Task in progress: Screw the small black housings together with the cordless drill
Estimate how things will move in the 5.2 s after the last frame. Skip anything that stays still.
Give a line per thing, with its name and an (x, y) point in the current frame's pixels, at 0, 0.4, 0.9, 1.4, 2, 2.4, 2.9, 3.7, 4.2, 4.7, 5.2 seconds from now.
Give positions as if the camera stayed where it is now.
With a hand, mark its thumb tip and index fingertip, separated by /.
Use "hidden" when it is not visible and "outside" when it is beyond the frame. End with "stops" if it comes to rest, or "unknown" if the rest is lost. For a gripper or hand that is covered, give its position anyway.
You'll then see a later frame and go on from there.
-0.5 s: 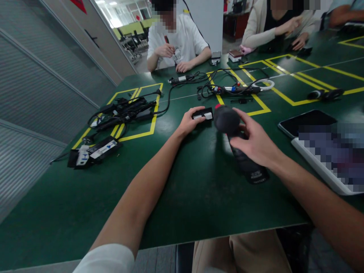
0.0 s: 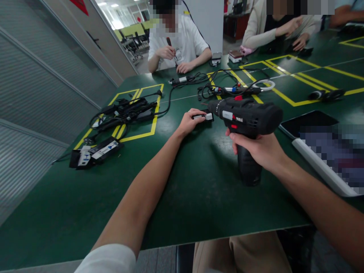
black cordless drill: (248, 129) (246, 133) (247, 138) (246, 137) (243, 137) (236, 135) (225, 136) (237, 135) (239, 134) stops
small black housing with white label: (204, 116) (202, 116) (203, 116) (202, 115) (202, 114) (199, 113) (197, 112) (202, 113) stops
right hand: (229, 135)/(228, 134) (229, 141)/(227, 142) (228, 147)/(227, 149) (229, 146)/(229, 149) (226, 148)/(230, 153) (221, 147)/(218, 144) (212, 151)/(209, 138) (220, 145)/(222, 147) stops

